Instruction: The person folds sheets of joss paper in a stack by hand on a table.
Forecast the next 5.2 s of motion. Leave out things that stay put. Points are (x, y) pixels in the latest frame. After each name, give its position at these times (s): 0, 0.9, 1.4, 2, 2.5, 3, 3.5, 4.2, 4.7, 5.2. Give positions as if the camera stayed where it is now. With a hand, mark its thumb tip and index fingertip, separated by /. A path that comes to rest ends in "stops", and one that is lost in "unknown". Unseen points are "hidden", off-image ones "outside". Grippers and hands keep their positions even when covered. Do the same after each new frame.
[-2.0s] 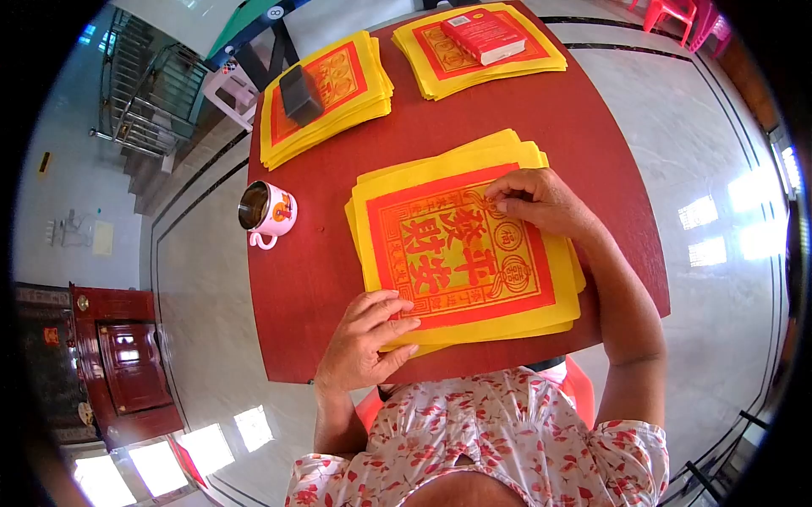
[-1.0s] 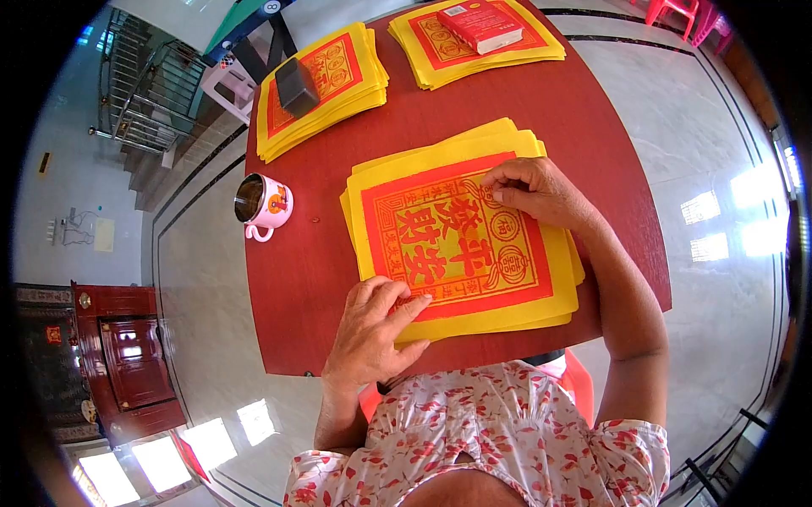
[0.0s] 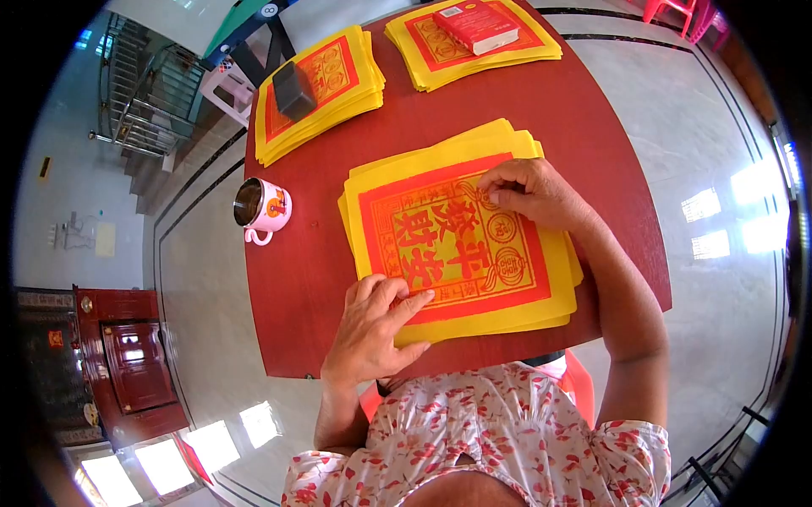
left hand: (421, 346)/(427, 297) (419, 346)/(425, 296) (424, 346)/(430, 296) (424, 344)/(428, 303) (415, 330)/(412, 324) (414, 330)/(411, 323) (416, 339)/(415, 333) (417, 339)/(414, 341) (431, 337)/(430, 325) (441, 342)/(437, 322)

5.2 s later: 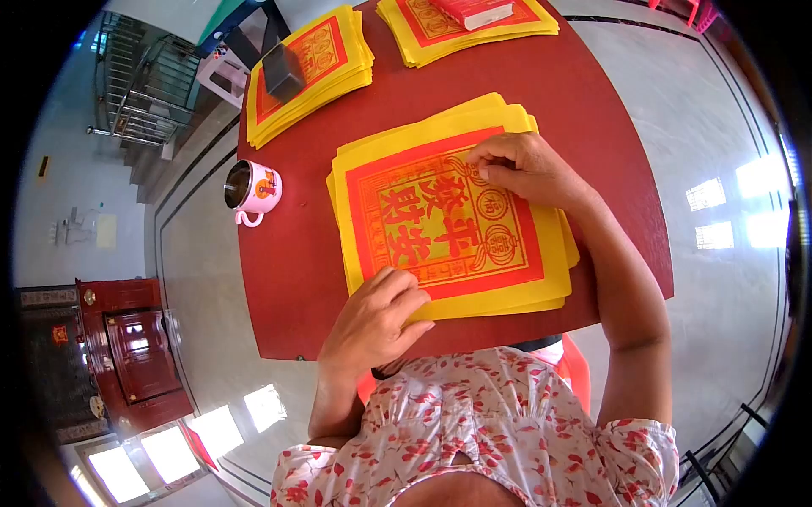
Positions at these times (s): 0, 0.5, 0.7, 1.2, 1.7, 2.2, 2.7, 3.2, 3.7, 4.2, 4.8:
yellow and red joss paper sheet: (443, 218) (443, 218) (443, 218) (443, 218) (443, 218) (428, 218) (450, 191) (470, 111) (465, 108) (444, 118) (437, 128)
left hand: (428, 324)/(423, 303) (427, 325)/(425, 301) (401, 310)/(396, 289) (358, 296)/(341, 277) (357, 295)/(340, 276) (305, 303)/(353, 256) (395, 277)/(421, 187) (488, 216)/(477, 150) (489, 197)/(450, 144) (365, 215)/(353, 184) (348, 284)/(349, 278)
right hand: (481, 171)/(475, 162) (481, 170)/(474, 163) (481, 170)/(474, 159) (481, 171)/(475, 162) (479, 170)/(473, 162) (482, 169)/(476, 161) (517, 150)/(477, 167) (557, 85)/(489, 107) (607, 81)/(518, 76) (528, 116)/(511, 97) (532, 97)/(511, 111)

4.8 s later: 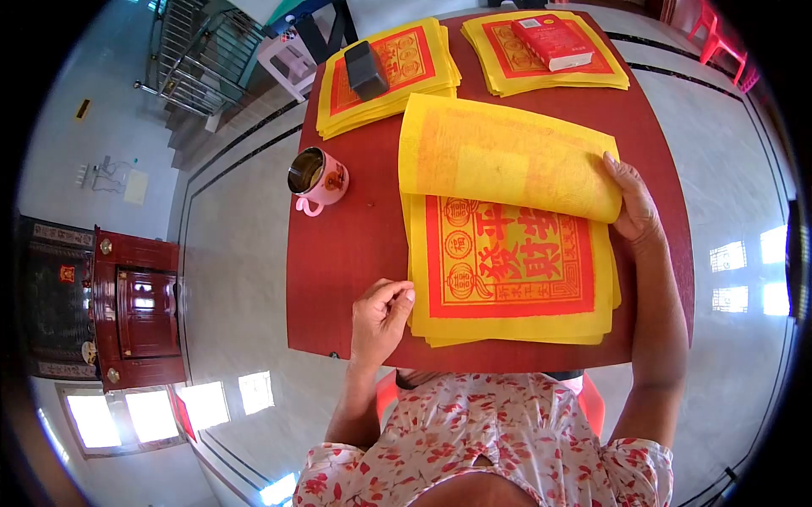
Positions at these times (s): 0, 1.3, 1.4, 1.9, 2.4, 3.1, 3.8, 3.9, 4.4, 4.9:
yellow and red joss paper sheet: (507, 158) (503, 158) (503, 154) (505, 154) (506, 133) (520, 156) hidden hidden hidden hidden
yellow and red joss paper sheet: (507, 253) (507, 253) (507, 253) (510, 255) (507, 250) (514, 216) (517, 168) (517, 168) (508, 173) (509, 171)
left hand: (412, 291)/(411, 286) (407, 297)/(412, 295) (405, 300)/(410, 298) (410, 308)/(412, 314) (410, 312)/(415, 309) (497, 309)/(526, 277) (512, 257)/(530, 215) (512, 257)/(531, 217) (413, 283)/(417, 272) (407, 297)/(411, 288)
right hand: (608, 152)/(587, 160) (601, 157)/(584, 159) (600, 157)/(584, 158) (601, 157)/(585, 159) (600, 157)/(584, 159) (611, 149)/(584, 160) (645, 141)/(593, 138) (627, 149)/(591, 145) (596, 163)/(585, 156) (597, 163)/(585, 157)

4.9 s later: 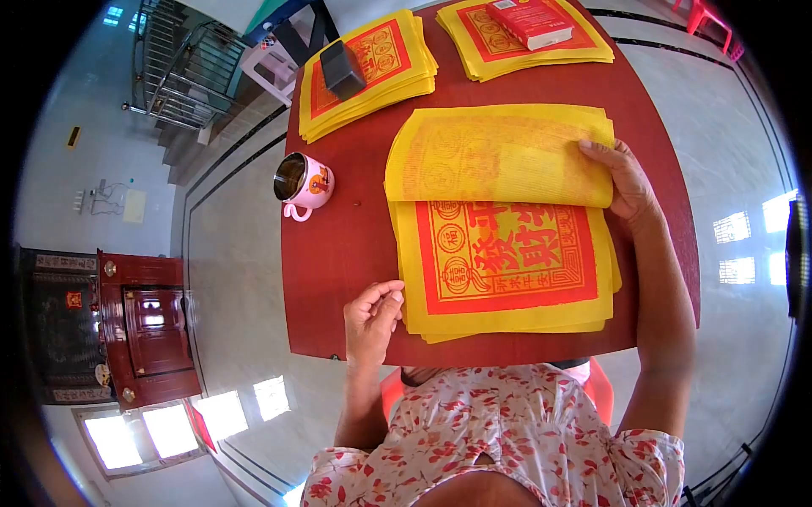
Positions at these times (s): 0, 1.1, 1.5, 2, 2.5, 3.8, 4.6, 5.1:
yellow and red joss paper sheet: (505, 248) (501, 251) (504, 251) (501, 249) (506, 247) (511, 148) (489, 152) (491, 151)
left hand: (398, 295)/(402, 285) (387, 285)/(393, 283) (394, 293)/(400, 283) (402, 290)/(403, 276) (402, 274)/(403, 263) (380, 173)/(379, 178) (394, 285)/(400, 283) (396, 286)/(401, 282)

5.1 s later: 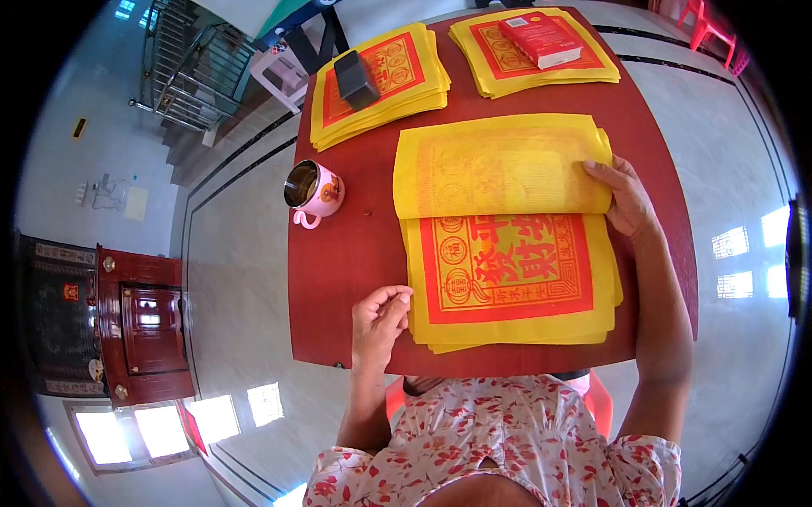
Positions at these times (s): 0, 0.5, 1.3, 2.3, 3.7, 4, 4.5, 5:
yellow and red joss paper sheet: (505, 261) (505, 261) (506, 262) (506, 222) (497, 170) stops
left hand: (405, 296)/(410, 292) (405, 296)/(410, 290) (411, 297)/(409, 285) (411, 231)/(405, 228) (406, 293)/(412, 293) (406, 293)/(409, 289) (404, 295)/(409, 289) (411, 291)/(409, 278)

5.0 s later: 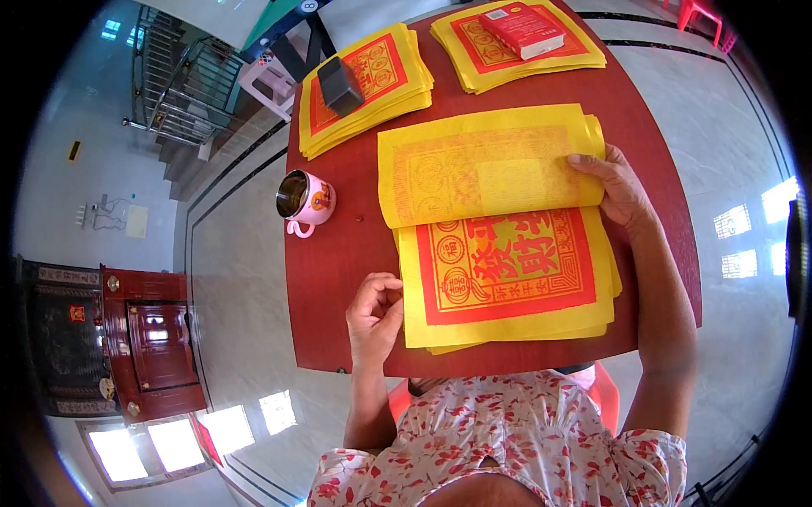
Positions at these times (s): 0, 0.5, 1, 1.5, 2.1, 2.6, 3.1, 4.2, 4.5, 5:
yellow and red joss paper sheet: (488, 166) (489, 172) (516, 132) hidden hidden hidden hidden hidden hidden hidden
yellow and red joss paper sheet: (502, 260) (505, 259) (509, 189) (496, 170) (494, 170) (492, 171) (491, 171) (491, 172) (489, 169) (500, 152)
yellow and red joss paper sheet: hidden hidden (511, 262) (511, 262) (511, 262) (511, 262) (511, 262) (507, 261) (506, 257) (500, 208)
left hand: (404, 294)/(401, 281) (401, 274)/(401, 263) (389, 214)/(384, 227) (388, 199)/(387, 210) (372, 239)/(376, 249) (401, 292)/(406, 292) (401, 295)/(405, 289) (401, 290)/(394, 275) (398, 282)/(400, 272) (388, 217)/(380, 225)
right hand: (572, 155)/(564, 144) (576, 151)/(562, 147) (577, 139)/(566, 150) (596, 134)/(563, 137) (571, 159)/(560, 147) (572, 156)/(563, 145) (572, 156)/(563, 145) (571, 156)/(563, 144) (571, 156)/(562, 145) (578, 147)/(563, 148)

